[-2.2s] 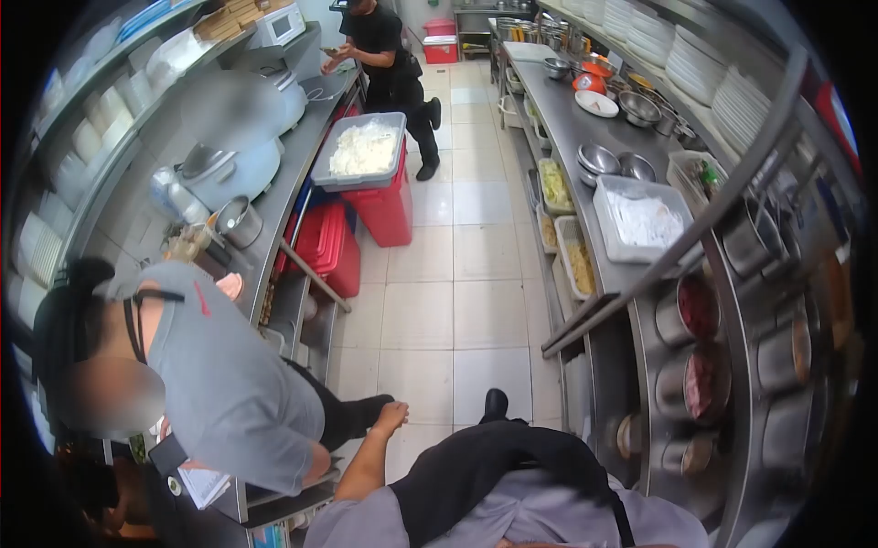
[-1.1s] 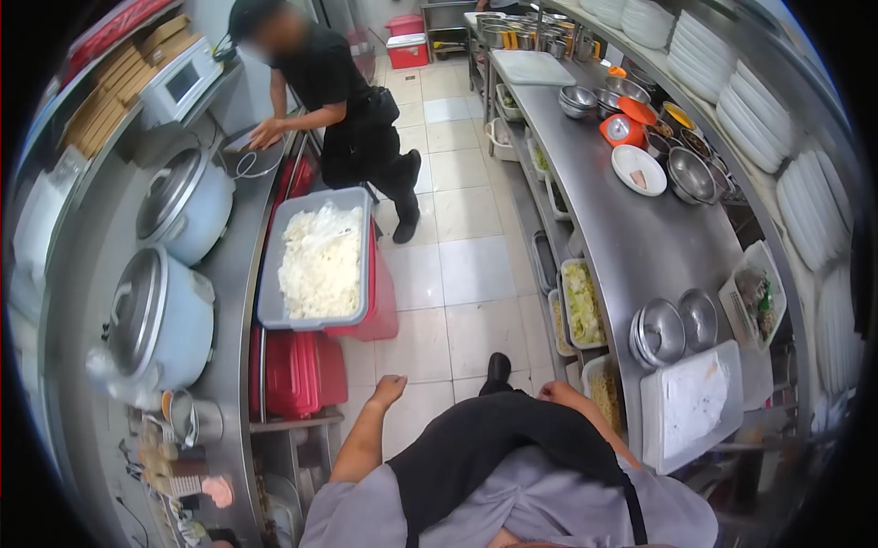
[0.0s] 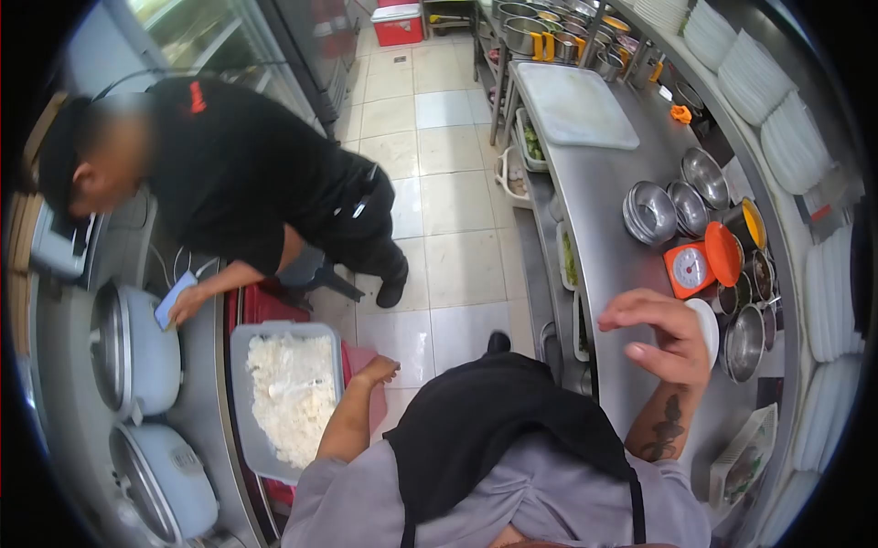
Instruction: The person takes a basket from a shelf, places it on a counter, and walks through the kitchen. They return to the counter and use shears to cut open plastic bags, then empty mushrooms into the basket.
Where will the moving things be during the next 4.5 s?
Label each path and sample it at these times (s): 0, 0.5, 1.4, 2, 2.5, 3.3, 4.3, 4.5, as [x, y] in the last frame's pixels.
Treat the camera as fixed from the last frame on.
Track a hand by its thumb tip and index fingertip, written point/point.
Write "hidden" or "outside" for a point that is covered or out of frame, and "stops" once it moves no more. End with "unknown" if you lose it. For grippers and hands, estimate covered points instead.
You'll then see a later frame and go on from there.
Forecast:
left hand: [399, 366]/[397, 373] [412, 358]/[410, 360] outside outside unknown
right hand: [628, 348]/[619, 323] [608, 23]/outside outside outside unknown

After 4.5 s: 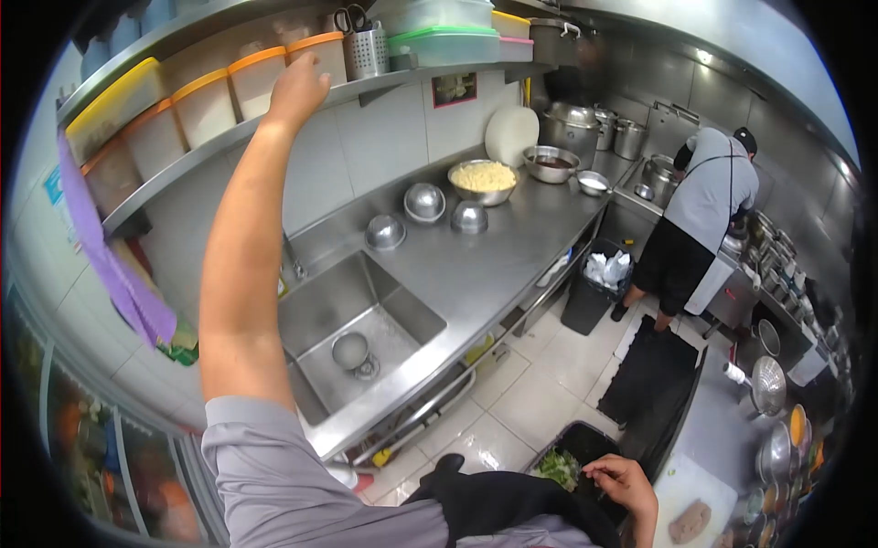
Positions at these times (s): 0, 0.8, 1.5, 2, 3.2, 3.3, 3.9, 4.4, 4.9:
black-handled kitchen shears: [353, 21] [360, 13] [443, 134] [591, 447] hidden hidden hidden hidden hidden
left hand: [324, 74]/[317, 61] [357, 13]/outside outside [569, 434]/[581, 446] unknown
right hand: [592, 477]/[585, 471] [523, 399]/[520, 397] [516, 423]/[518, 417] [535, 537]/[539, 527] unknown

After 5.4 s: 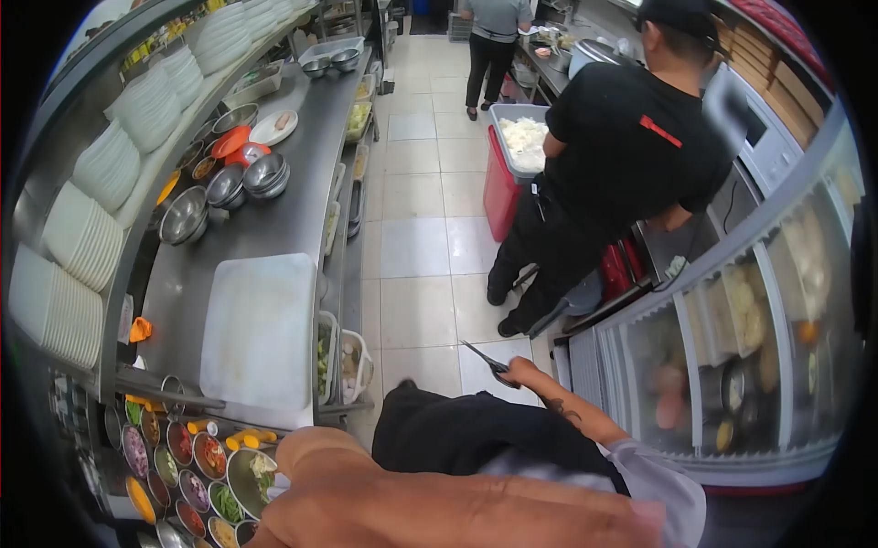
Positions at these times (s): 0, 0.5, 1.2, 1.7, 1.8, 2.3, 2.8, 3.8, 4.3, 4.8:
black-handled kitchen shears: [492, 364] [451, 293] [436, 190] [439, 157] [446, 154] [463, 138] [454, 97] [453, 61] [430, 32] [424, 16]
left hand: outside [250, 84]/[333, 58] outside outside outside outside outside [406, 70]/[402, 74] [397, 61]/[393, 66] [424, 13]/[426, 16]
right hand: [499, 378]/[512, 379] [453, 303]/[466, 303] [440, 197]/[450, 201] [441, 162]/[450, 164] [447, 158]/[456, 162] [464, 141]/[471, 145] [457, 99]/[463, 101] [455, 62]/[458, 64] [429, 32]/[431, 35] [427, 18]/[428, 18]

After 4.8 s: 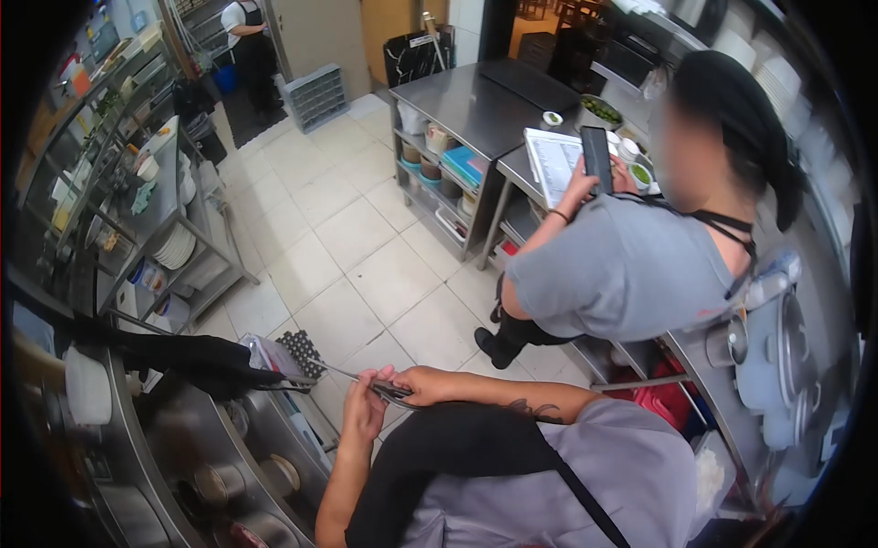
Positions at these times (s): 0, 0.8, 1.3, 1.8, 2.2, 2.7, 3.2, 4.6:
black-handled kitchen shears: [376, 385] [304, 249] [270, 188] [171, 183] [137, 210] [109, 257] [99, 336] [79, 412]
left hand: [365, 376]/[375, 371] [272, 263]/[286, 270] [276, 356]/[276, 365] [259, 325]/[267, 329] [224, 316]/[230, 315] [159, 294]/[163, 301] [133, 338]/[138, 344] [115, 419]/[121, 424]
right hand: [402, 402]/[401, 394] [304, 263]/[311, 263] [272, 197]/[278, 201] [179, 172]/[182, 190] [142, 203]/[147, 211] [112, 257]/[114, 261] [100, 330]/[104, 329] [78, 403]/[79, 402]

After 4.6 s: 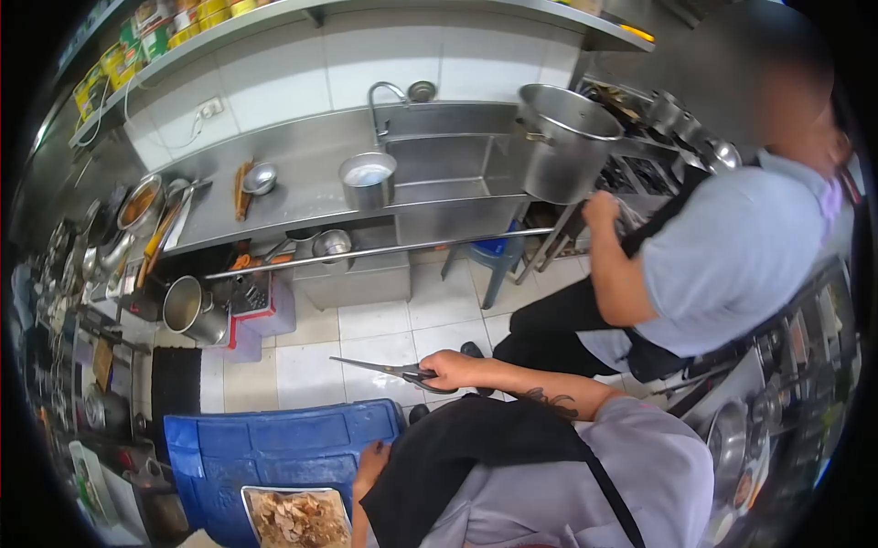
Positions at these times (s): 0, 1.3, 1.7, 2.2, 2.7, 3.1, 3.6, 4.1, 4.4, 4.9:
black-handled kitchen shears: [401, 371] [242, 286] [179, 276] [96, 278] [39, 279] [36, 319] hidden [55, 416] [55, 423] hidden
left hand: [388, 444]/[381, 440] [321, 413]/[327, 417] [266, 419]/[275, 422] [205, 381]/[216, 379] [190, 446]/[200, 439] [187, 428]/[197, 420] [149, 408]/[155, 405] [158, 409]/[166, 405] [177, 428]/[182, 423] [176, 437]/[180, 432]
right hand: [421, 390]/[428, 380] [258, 279]/[256, 274] [186, 281]/[189, 281] [102, 270]/[106, 284] [40, 267]/[40, 279] [37, 312]/[39, 326] [40, 369]/[45, 377] [58, 406]/[59, 409] [58, 418]/[59, 417] unknown

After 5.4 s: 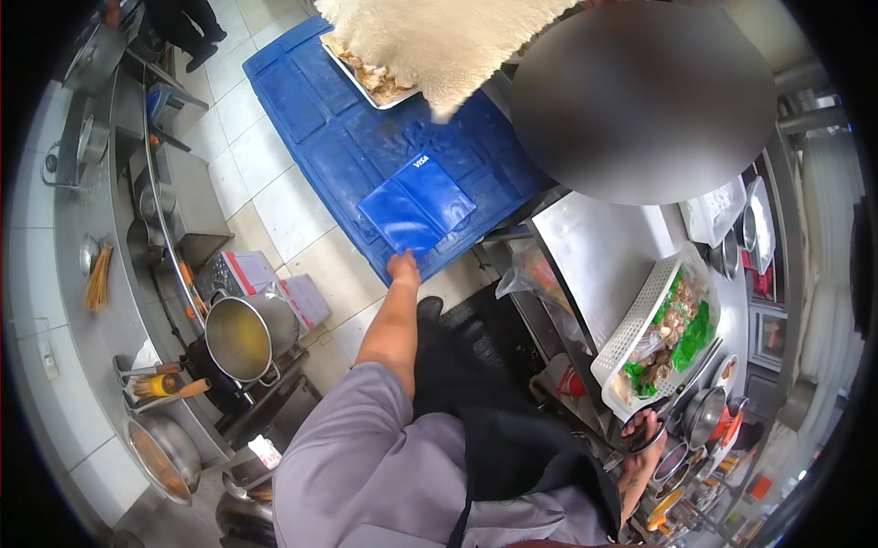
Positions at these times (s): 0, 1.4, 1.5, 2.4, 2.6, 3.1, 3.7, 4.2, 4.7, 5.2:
black-handled kitchen shears: [667, 403] [680, 389] [679, 386] [681, 393] [674, 398] [675, 388] [681, 381] [518, 354] [497, 390] [616, 369]
left hand: [408, 248]/[402, 254] [462, 360]/[458, 365] [469, 361]/[463, 364] [484, 377]/[471, 371] [492, 389]/[478, 385] [489, 409]/[479, 407] [390, 449]/[354, 454] outside outside [395, 497]/[398, 488]
right hand: [652, 412]/[644, 415] [672, 389]/[670, 384] [669, 390]/[666, 383] [665, 399]/[661, 389] [664, 402]/[659, 390] [664, 392]/[655, 386] [666, 395]/[669, 387] [542, 357]/[541, 357] [519, 390]/[516, 386] [615, 385]/[627, 377]

